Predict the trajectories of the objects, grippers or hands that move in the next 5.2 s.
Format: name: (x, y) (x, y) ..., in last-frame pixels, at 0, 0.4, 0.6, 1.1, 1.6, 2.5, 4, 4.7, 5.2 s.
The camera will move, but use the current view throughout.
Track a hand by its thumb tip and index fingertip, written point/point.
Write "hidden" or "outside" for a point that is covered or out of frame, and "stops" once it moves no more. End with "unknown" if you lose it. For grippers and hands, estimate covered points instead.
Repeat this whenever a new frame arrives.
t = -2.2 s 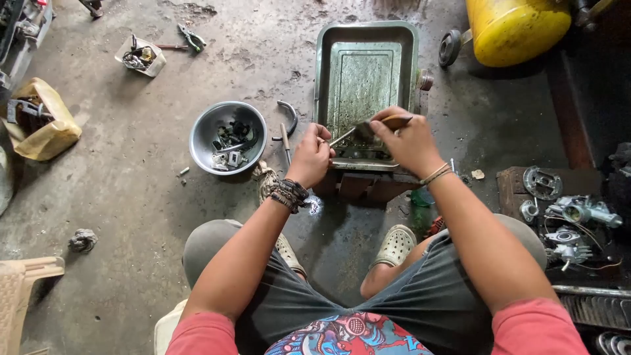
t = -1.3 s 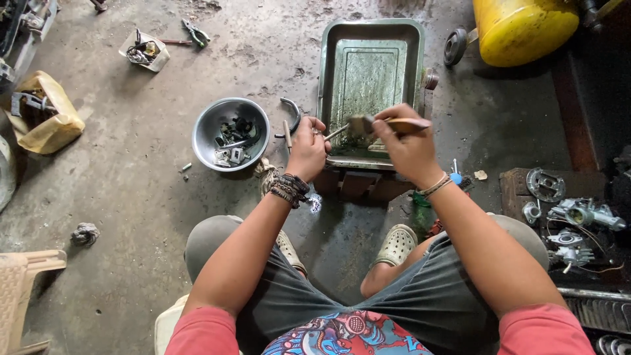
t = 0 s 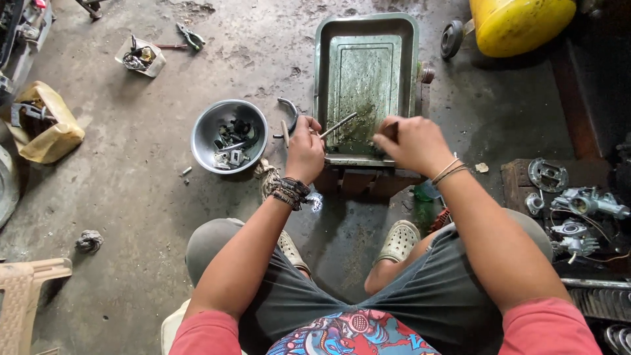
paintbrush with orange-tipped wooden handle: (387, 132) (385, 118) (372, 123) (377, 124) (374, 130) (382, 119) (391, 128) (383, 149) (388, 152)
left hand: (312, 136)/(320, 131) (309, 137)/(319, 130) (314, 137)/(323, 130) (318, 142)/(327, 134) (318, 140)/(327, 133) (318, 140)/(327, 134) (318, 134)/(325, 126) (328, 136)/(330, 128) (330, 138)/(333, 131)
right hand: (379, 143)/(383, 141) (370, 119)/(368, 117) (362, 125)/(362, 124) (365, 124)/(365, 121) (363, 136)/(364, 133) (374, 122)/(371, 120) (386, 137)/(379, 133) (395, 197)/(382, 154) (408, 167)/(407, 148)

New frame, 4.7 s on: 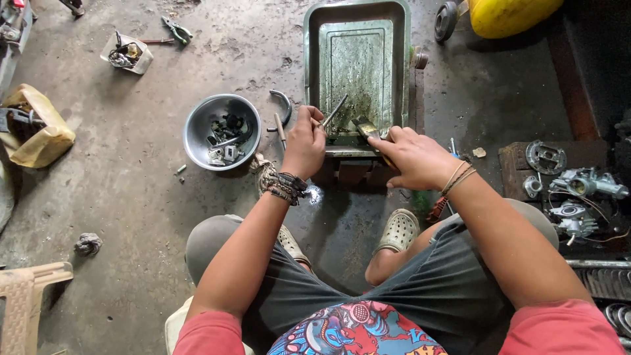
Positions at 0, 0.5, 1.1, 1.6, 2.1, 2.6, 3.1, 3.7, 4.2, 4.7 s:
dirty greenish toothbrush: hidden hidden (431, 109) (384, 124) (371, 133) (360, 121) (365, 109) (362, 110) (363, 103) (342, 122)
left hand: (319, 128)/(321, 119) (321, 130)/(324, 122) (316, 129)/(323, 123) (302, 134)/(308, 125) (304, 133)/(311, 127) (313, 130)/(313, 123) (306, 131)/(307, 124) (311, 128)/(314, 124) stops
right hand: (389, 187)/(374, 144) (402, 156)/(400, 137) (450, 124)/(449, 124) (414, 128)/(413, 127) (390, 130)/(393, 133) (376, 128)/(377, 130) (380, 115)/(382, 115) (372, 118)/(373, 120) (375, 113)/(378, 114) (360, 133)/(362, 135)

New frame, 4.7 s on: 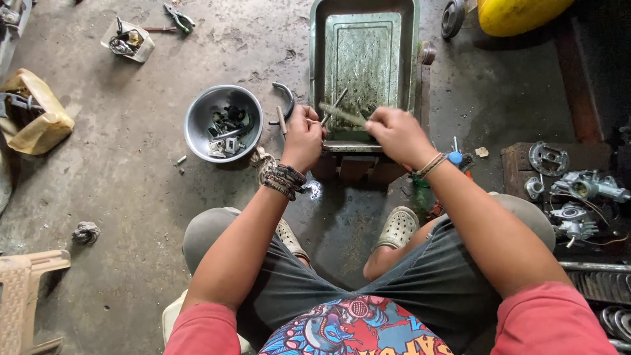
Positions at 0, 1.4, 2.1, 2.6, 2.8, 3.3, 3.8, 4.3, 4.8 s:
thin metal rod: (334, 106) (322, 106) (327, 104) (327, 109) (330, 104) (321, 102) (325, 100) (323, 99) (334, 108)
dirty greenish toothbrush: (348, 116) (362, 100) (371, 91) (357, 96) (374, 87) (361, 92) (342, 114) (375, 101) (383, 72)
left hand: (315, 125)/(317, 118) (309, 125)/(304, 113) (313, 124)/(309, 113) (315, 122)/(311, 112) (313, 124)/(310, 115) (306, 119)/(301, 110) (307, 118)/(303, 109) (306, 117)/(301, 109) (331, 129)/(324, 118)
right hand: (366, 128)/(367, 130) (379, 107)/(378, 109) (383, 97)/(384, 99) (372, 104)/(370, 108) (388, 96)/(388, 97) (377, 102)/(377, 106) (358, 122)/(358, 123) (382, 99)/(384, 104) (398, 87)/(392, 94)

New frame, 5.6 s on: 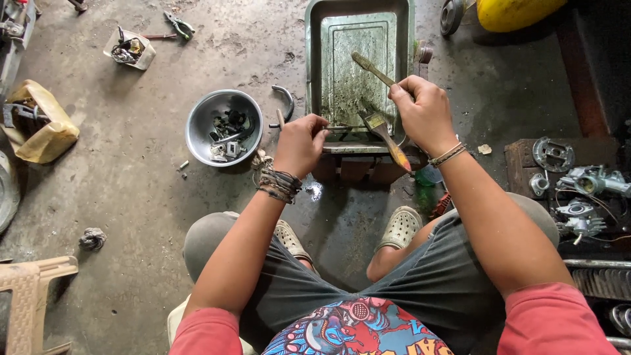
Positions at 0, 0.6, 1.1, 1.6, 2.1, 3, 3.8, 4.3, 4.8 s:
thin metal rod: (340, 127) (328, 123) (333, 103) (322, 104) (334, 98) (332, 113) (332, 108) (332, 107) (326, 104)
dirty greenish toothbrush: (379, 74) (366, 137) (352, 108) (361, 99) (346, 110) (365, 97) (367, 91) (347, 112) (362, 96)
left hand: (328, 132)/(328, 127) (313, 125)/(305, 129) (310, 116)/(315, 126) (305, 115)/(313, 128) (321, 119)/(329, 125) (325, 131)/(334, 141) (322, 128)/(331, 141) (321, 127)/(330, 139) (319, 124)/(326, 134)
right hand: (395, 87)/(391, 95) (384, 133)/(384, 135) (367, 117)/(366, 118) (375, 111)/(375, 115) (363, 117)/(363, 120) (372, 102)/(381, 107) (375, 99)/(380, 108) (356, 116)/(362, 121) (369, 102)/(378, 110)

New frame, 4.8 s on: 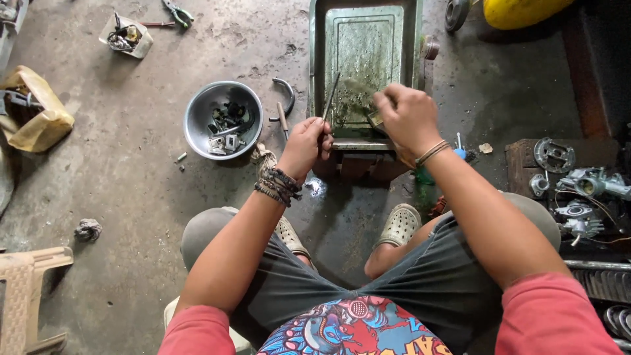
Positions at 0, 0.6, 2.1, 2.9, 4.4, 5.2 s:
thin metal rod: (330, 99) (336, 103) (317, 98) (332, 105) (336, 105) (332, 102)
dirty greenish toothbrush: (367, 92) (356, 103) (359, 125) (354, 112) (375, 93) (383, 82)
right hand: (374, 98)/(382, 106) (364, 106)/(366, 113) (372, 130)/(376, 124) (365, 119)/(365, 112) (381, 92)/(382, 86) (390, 90)/(392, 85)

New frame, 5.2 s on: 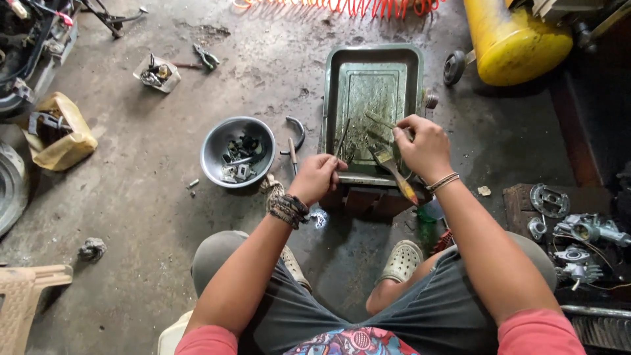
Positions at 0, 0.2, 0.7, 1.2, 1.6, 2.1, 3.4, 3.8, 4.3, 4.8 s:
thin metal rod: (342, 139) (344, 145) (337, 145) (338, 144) (336, 142) (338, 138) (268, 108) (304, 119) (339, 130) (344, 138)
dirty greenish toothbrush: (388, 124) (374, 151) (369, 145) (354, 145) (364, 137) (360, 138) (274, 103) (321, 105) (361, 123) (373, 124)
left hand: (334, 159)/(344, 169) (332, 158)/(336, 161) (329, 159)/(335, 175) (331, 155)/(339, 161) (329, 152)/(337, 159) (329, 152)/(337, 159) (267, 127)/(278, 137) (299, 134)/(307, 145) (333, 140)/(342, 149) (333, 153)/(342, 163)
right hand: (394, 132)/(396, 127) (386, 155)/(388, 151) (380, 153)/(383, 149) (367, 150)/(365, 145) (375, 143)/(373, 140) (371, 144)/(368, 141) (287, 105)/(289, 105) (333, 110)/(333, 109) (374, 130)/(371, 126) (384, 133)/(382, 131)

